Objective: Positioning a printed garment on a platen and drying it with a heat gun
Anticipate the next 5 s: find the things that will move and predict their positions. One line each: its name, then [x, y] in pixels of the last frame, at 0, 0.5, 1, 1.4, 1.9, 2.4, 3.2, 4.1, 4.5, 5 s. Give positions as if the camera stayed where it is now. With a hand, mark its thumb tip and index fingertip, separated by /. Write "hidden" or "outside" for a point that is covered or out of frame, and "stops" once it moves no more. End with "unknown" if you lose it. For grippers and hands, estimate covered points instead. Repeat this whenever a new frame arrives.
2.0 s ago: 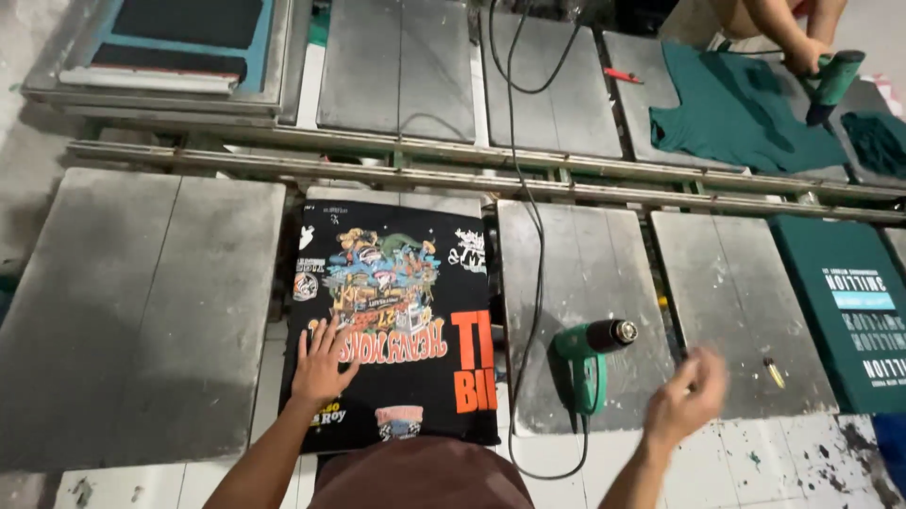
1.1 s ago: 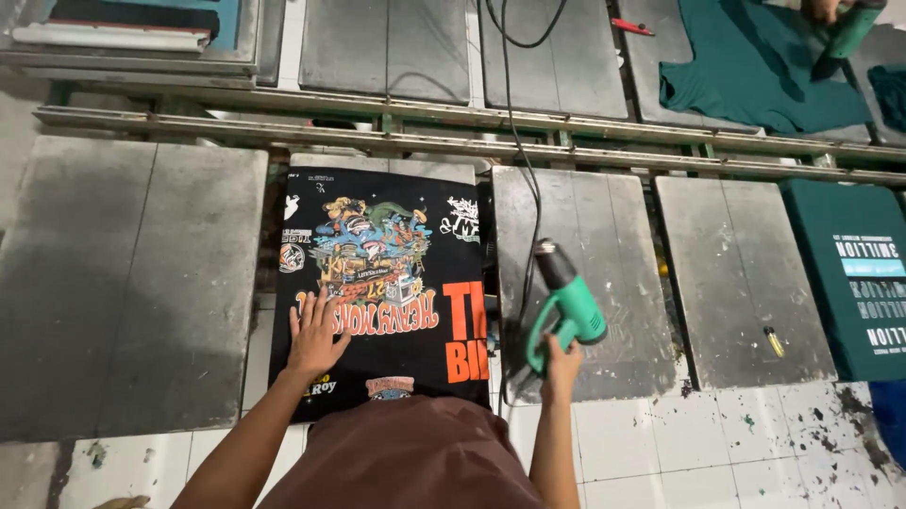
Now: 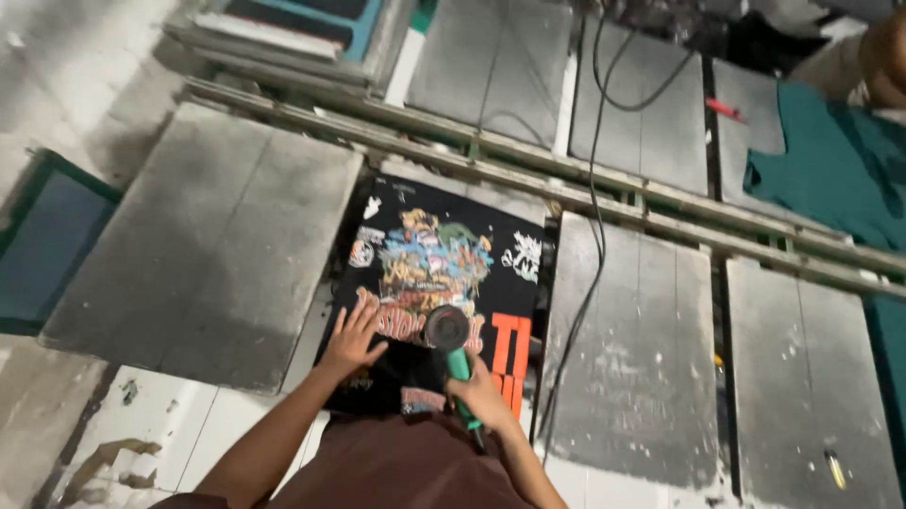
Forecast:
green heat gun: [453, 348] [475, 330] [466, 324] [464, 325] [470, 324] [457, 332] [463, 332] [455, 338] stops
right hand: [448, 380]/[451, 355] [470, 375]/[467, 359] [458, 371]/[457, 354] [457, 373]/[455, 362] [460, 371]/[456, 349] [447, 377]/[450, 356] [455, 380]/[458, 357] [451, 391]/[453, 355] [448, 393]/[450, 358] [441, 390]/[454, 352]

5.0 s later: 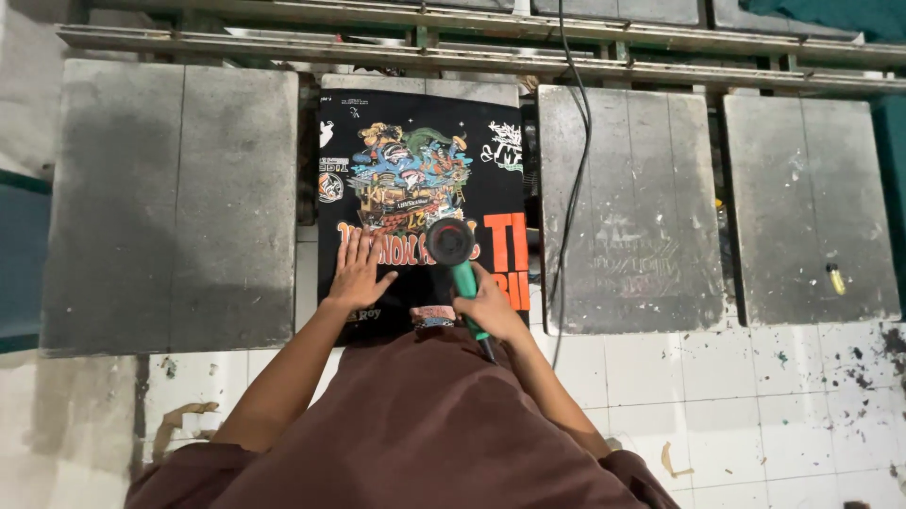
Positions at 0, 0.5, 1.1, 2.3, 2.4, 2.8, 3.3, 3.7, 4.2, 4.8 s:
green heat gun: [454, 257] [447, 257] [443, 262] [451, 280] [442, 284] [442, 278] [421, 272] [433, 273] [441, 283] [423, 262]
left hand: [397, 274]/[380, 235] [391, 268]/[378, 240] [384, 264]/[377, 228] [379, 271]/[378, 232] [380, 272]/[378, 232] [396, 243]/[387, 227] [384, 264]/[388, 232] [384, 267]/[388, 234] [383, 267]/[386, 233] [402, 240]/[400, 199]
right hand: [447, 311]/[452, 270] [433, 316]/[437, 278] [423, 314]/[426, 283] [420, 323]/[429, 294] [420, 327]/[432, 296] [417, 324]/[424, 295] [404, 326]/[412, 290] [410, 324]/[416, 292] [421, 335]/[438, 296] [410, 314]/[416, 282]

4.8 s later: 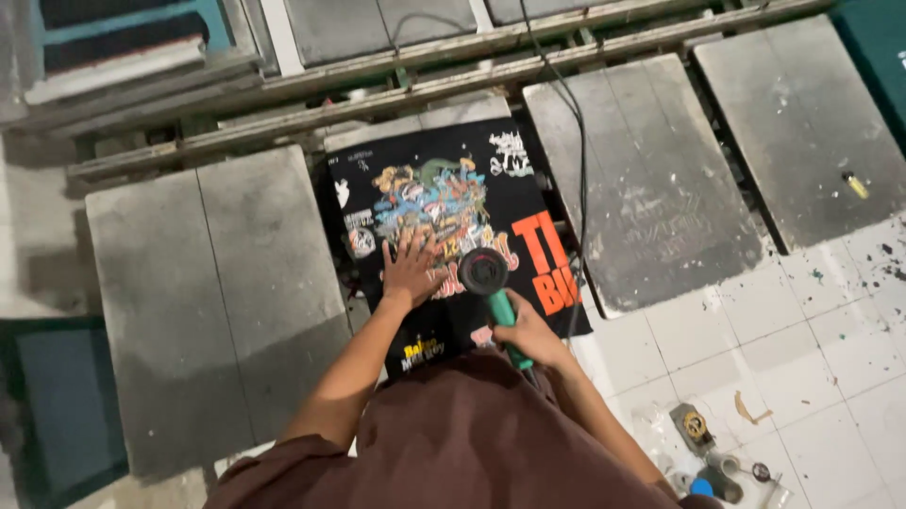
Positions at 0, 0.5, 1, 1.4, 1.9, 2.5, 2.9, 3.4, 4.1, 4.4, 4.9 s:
green heat gun: [490, 286] [484, 246] [512, 272] [516, 277] [491, 275] [494, 277] [500, 282] [496, 294] [495, 282] [494, 283] [479, 289]
left hand: [449, 272]/[435, 234] [434, 273]/[426, 230] [452, 274]/[428, 232] [447, 278]/[426, 236] [442, 296]/[426, 257] [436, 301]/[424, 271] [435, 300]/[424, 268] [435, 298]/[425, 267] [411, 300]/[421, 278] [414, 304]/[420, 293] [429, 293]/[415, 269]
right hand: [495, 338]/[488, 306] [480, 296]/[474, 273] [506, 320]/[501, 293] [512, 325]/[507, 296] [492, 322]/[485, 302] [498, 325]/[489, 300] [500, 339]/[492, 310] [497, 344]/[490, 315] [499, 341]/[489, 313] [498, 339]/[487, 310] [488, 340]/[475, 309]

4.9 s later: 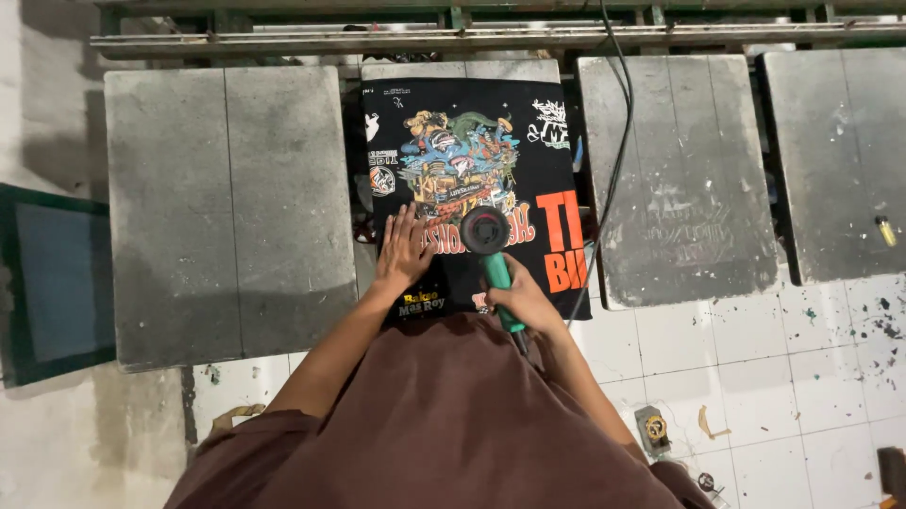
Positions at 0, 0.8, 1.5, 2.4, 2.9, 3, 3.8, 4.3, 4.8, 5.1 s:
green heat gun: [490, 247] [486, 221] [487, 225] [609, 220] [748, 210] [750, 202] [741, 177] stops
left hand: [434, 244]/[425, 217] [412, 272]/[422, 218] [422, 240]/[422, 218] [423, 240]/[424, 219] [478, 236]/[460, 210] [493, 241]/[472, 215] [504, 254]/[482, 227] [443, 272]/[406, 257] [400, 317]/[397, 331] [399, 319]/[391, 333]
right hand: [488, 300]/[481, 267] [479, 274]/[475, 249] [483, 283]/[479, 256] [595, 259]/[613, 235] [727, 245]/[755, 224] [733, 233]/[757, 215] [704, 215]/[751, 187] [599, 258]/[601, 229] [522, 235]/[524, 201] [518, 234]/[522, 202]

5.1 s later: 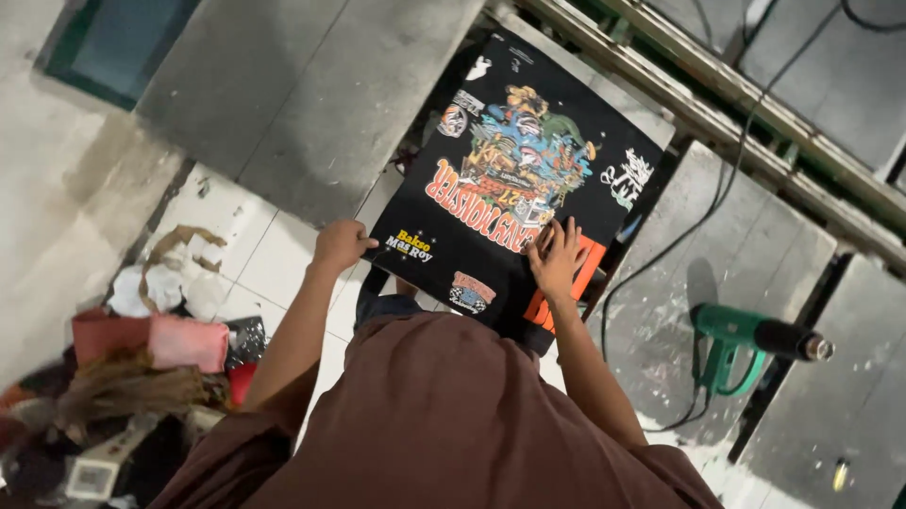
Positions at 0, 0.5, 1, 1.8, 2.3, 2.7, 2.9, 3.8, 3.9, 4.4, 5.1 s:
black printed T-shirt: [518, 184] [512, 189] [505, 188] [478, 196] [490, 199] [501, 207] [502, 206] [500, 216] [502, 215] [507, 202] [504, 202]
left hand: [378, 241]/[363, 247] [344, 229]/[336, 232] [324, 209]/[312, 211] [269, 197]/[259, 205] [403, 213]/[395, 178] [420, 185]/[408, 171] [450, 188]/[449, 158] [574, 143]/[579, 143] [578, 123]/[579, 119] [537, 135]/[544, 109] [422, 280]/[413, 272]
right hand: [527, 244]/[551, 221] [528, 250]/[548, 227] [522, 292]/[548, 272] [511, 282]/[541, 266] [523, 293]/[561, 283] [524, 294]/[565, 285] [526, 300]/[563, 288] [549, 347]/[549, 349] [548, 348]/[550, 350] [552, 333]/[561, 332] [548, 344]/[551, 342]

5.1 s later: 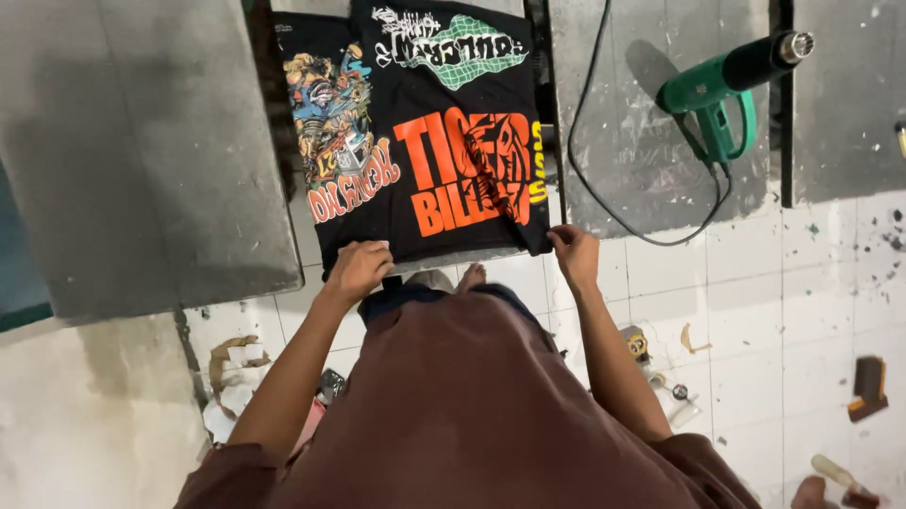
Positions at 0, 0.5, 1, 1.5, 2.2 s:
black printed T-shirt: [416, 139] [427, 160] [436, 171] [429, 167] [408, 155]
left hand: [397, 266]/[386, 265] [342, 302]/[332, 303] [381, 287]/[358, 278] [325, 205]/[307, 203] [289, 202]/[271, 193]
right hand: [547, 232]/[548, 228] [549, 251]/[549, 248] [561, 249]/[567, 226] [513, 232]/[534, 193] [513, 239]/[517, 207]

